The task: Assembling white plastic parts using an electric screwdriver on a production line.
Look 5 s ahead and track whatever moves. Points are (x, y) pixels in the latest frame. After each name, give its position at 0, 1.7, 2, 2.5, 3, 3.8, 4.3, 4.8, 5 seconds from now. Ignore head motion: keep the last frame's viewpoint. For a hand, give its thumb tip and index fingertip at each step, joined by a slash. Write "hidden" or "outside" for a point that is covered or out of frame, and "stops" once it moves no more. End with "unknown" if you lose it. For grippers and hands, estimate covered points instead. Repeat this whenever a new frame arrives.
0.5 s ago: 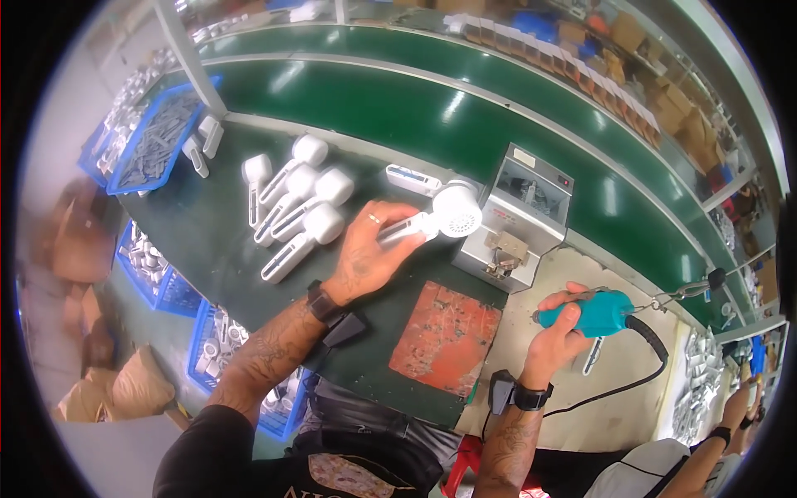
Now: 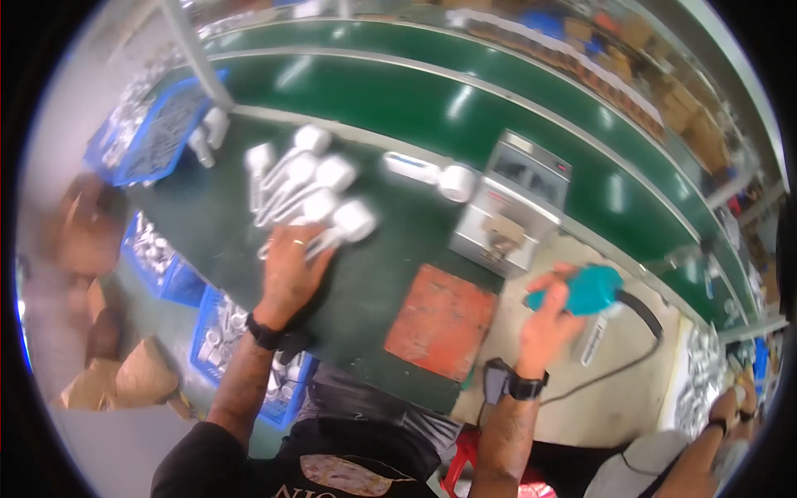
teal electric screwdriver: (580, 291) (590, 264) (559, 203) (576, 279) (559, 301) (572, 226) (563, 243) (558, 326) (555, 330)
white plastic handheld device: (598, 330) (473, 320) (456, 321) (464, 316) (466, 317) (467, 315) stops
left hand: (323, 252)/(318, 228) (474, 326)/(472, 308) (467, 340)/(475, 310) (466, 336)/(474, 306) (467, 337)/(475, 308) (468, 333)/(474, 304) (464, 330)/(474, 303) stops
right hand: (560, 279)/(559, 265) (592, 253)/(562, 232) (544, 186)/(527, 187) (564, 261)/(540, 247) (549, 300)/(532, 278) (568, 207)/(545, 202) (554, 225)/(530, 223) (554, 331)/(532, 290) (546, 331)/(526, 301)

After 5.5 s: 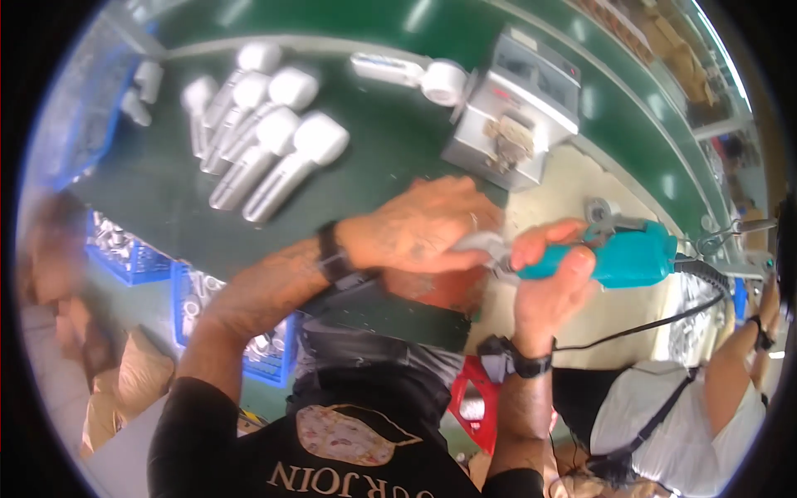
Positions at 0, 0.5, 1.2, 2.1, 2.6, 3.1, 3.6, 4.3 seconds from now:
teal electric screwdriver: (600, 258) (623, 354) (604, 388) (606, 337) (617, 332) (633, 176) (598, 116) (615, 235)
white plastic handheld device: (476, 244) (338, 172) (327, 177) stops
white plastic handheld device: (600, 222) (600, 222) (599, 240) (569, 244) (498, 259) (489, 258) (480, 250) (485, 250)
left hand: (474, 257)/(489, 227) (330, 201)/(329, 170) (602, 255)/(607, 228) (563, 255)/(565, 228) (485, 267)/(496, 238) (481, 269)/(485, 238) (484, 267)/(493, 229) (481, 265)/(491, 224)
right hand: (588, 256)/(553, 235) (633, 379)/(602, 319) (595, 406)/(577, 345) (593, 342)/(580, 297) (618, 355)/(595, 284) (642, 163)/(593, 127) (584, 89)/(554, 93) (625, 235)/(575, 191)

